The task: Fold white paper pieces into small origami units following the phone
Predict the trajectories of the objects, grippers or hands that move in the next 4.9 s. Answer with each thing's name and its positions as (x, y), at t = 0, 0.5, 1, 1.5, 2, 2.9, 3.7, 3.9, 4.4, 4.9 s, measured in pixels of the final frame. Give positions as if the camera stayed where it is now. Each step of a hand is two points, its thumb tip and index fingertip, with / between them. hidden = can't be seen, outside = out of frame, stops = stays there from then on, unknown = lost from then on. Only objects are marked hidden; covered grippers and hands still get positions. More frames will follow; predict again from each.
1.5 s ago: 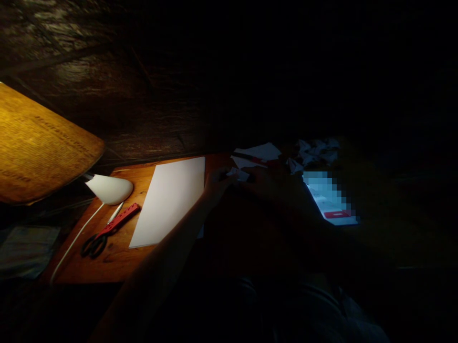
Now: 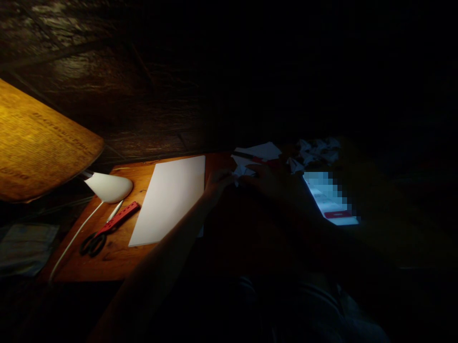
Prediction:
small folded white paper piece: (240, 173) (236, 171) (235, 170) (235, 171) (232, 171) stops
left hand: (239, 177)/(235, 182) (235, 177)/(235, 176) (236, 172)/(234, 170) (239, 173)/(236, 177) (236, 173)/(234, 173) stops
right hand: (240, 178)/(239, 177) (240, 174)/(240, 176) (242, 173)/(242, 173) (243, 173)/(245, 176) (241, 176)/(240, 167) (240, 174)/(237, 174) (241, 174)/(240, 175) stops

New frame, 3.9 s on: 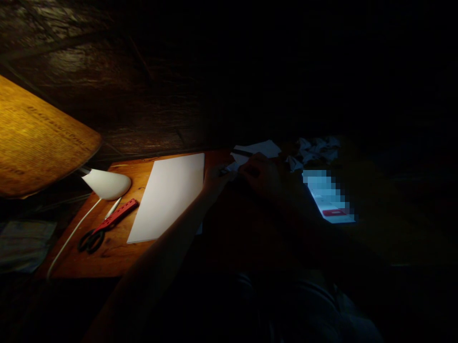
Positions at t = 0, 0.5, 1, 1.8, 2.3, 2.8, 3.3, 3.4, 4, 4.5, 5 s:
left hand: (236, 173)/(235, 171) (238, 174)/(235, 171) (239, 173)/(233, 172) (236, 172)/(232, 174) (237, 173)/(230, 176) (238, 173)/(231, 176) (239, 175)/(235, 175) (240, 176)/(233, 178) (236, 172)/(230, 176) (241, 175)/(236, 176) (239, 177)/(232, 180)

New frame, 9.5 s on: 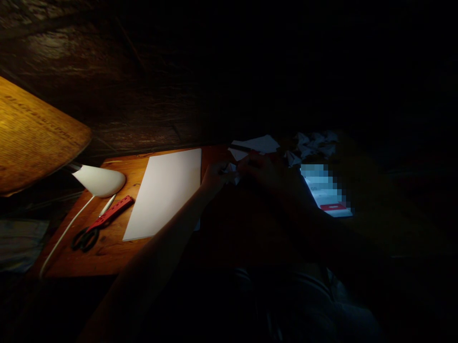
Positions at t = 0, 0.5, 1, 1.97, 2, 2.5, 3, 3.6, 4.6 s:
small folded white paper piece: (232, 172) (231, 171) (232, 170) (233, 171) (233, 171) (233, 169) (234, 169) (230, 166) (226, 164)
left hand: (239, 174)/(232, 176) (238, 173)/(233, 175) (239, 171)/(233, 174) (242, 174)/(235, 175) (243, 174)/(235, 175) (238, 172)/(232, 176) (239, 171)/(232, 176) (233, 168)/(231, 170) (232, 168)/(230, 169)

